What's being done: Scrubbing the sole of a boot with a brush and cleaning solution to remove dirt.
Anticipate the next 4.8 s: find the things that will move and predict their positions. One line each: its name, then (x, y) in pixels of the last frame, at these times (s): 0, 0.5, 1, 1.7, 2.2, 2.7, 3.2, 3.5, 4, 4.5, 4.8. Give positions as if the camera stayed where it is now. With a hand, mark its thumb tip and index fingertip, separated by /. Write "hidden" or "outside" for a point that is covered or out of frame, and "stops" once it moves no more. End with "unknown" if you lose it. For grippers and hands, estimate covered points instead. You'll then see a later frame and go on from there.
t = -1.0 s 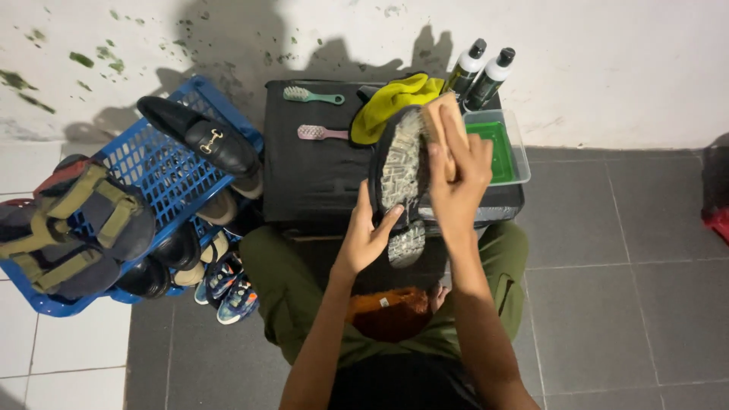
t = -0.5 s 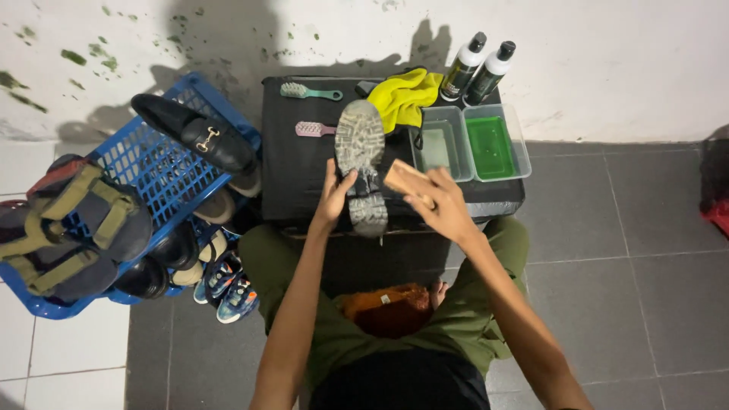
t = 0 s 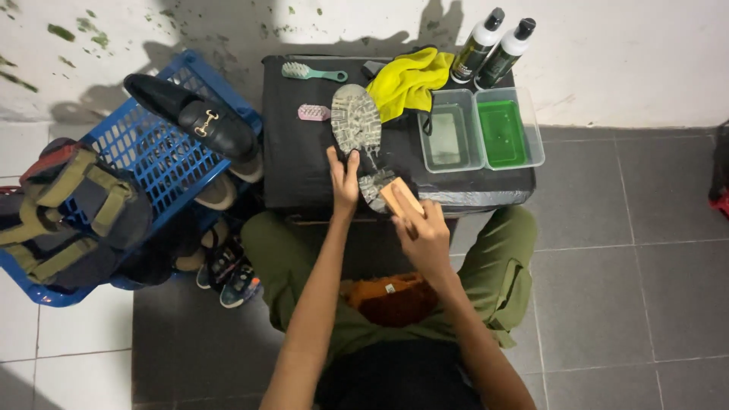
black shoe with treaded sole: (363, 148) (362, 150) (368, 152) (376, 162) (380, 163) (378, 164) (377, 163) (377, 168) (377, 171) (372, 176) (372, 181)
wooden scrub brush: (401, 200) (412, 201) (407, 189) (402, 184) (387, 201) (379, 213) (402, 167) (392, 132) (385, 148) (402, 145) (406, 150)
left hand: (357, 145)/(333, 139) (352, 158)/(339, 148) (357, 154)/(334, 149) (364, 160)/(343, 150) (364, 164)/(351, 148) (364, 164)/(351, 149) (368, 160)/(347, 151) (368, 160)/(348, 148) (370, 162)/(353, 146) (366, 175)/(355, 153) (380, 176)/(357, 147)
right hand: (396, 215)/(397, 193) (406, 217)/(413, 219) (403, 208)/(406, 200) (399, 201)/(414, 196) (390, 214)/(407, 211) (379, 229)/(381, 219) (398, 186)/(424, 189) (388, 151)/(393, 139) (369, 166)/(400, 166) (396, 161)/(403, 147) (405, 164)/(412, 132)

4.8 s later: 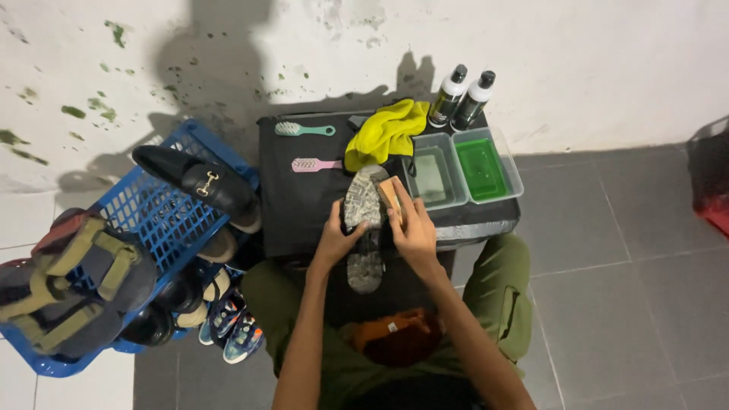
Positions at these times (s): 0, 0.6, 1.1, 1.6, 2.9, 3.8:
wooden scrub brush: (392, 197) (361, 209) (387, 194) (385, 215) (374, 213) (366, 188)
right hand: (393, 210)/(396, 181) (360, 232)/(361, 217) (382, 209)/(383, 185) (382, 229)/(379, 210) (372, 231)/(377, 221) (366, 212)/(362, 177)

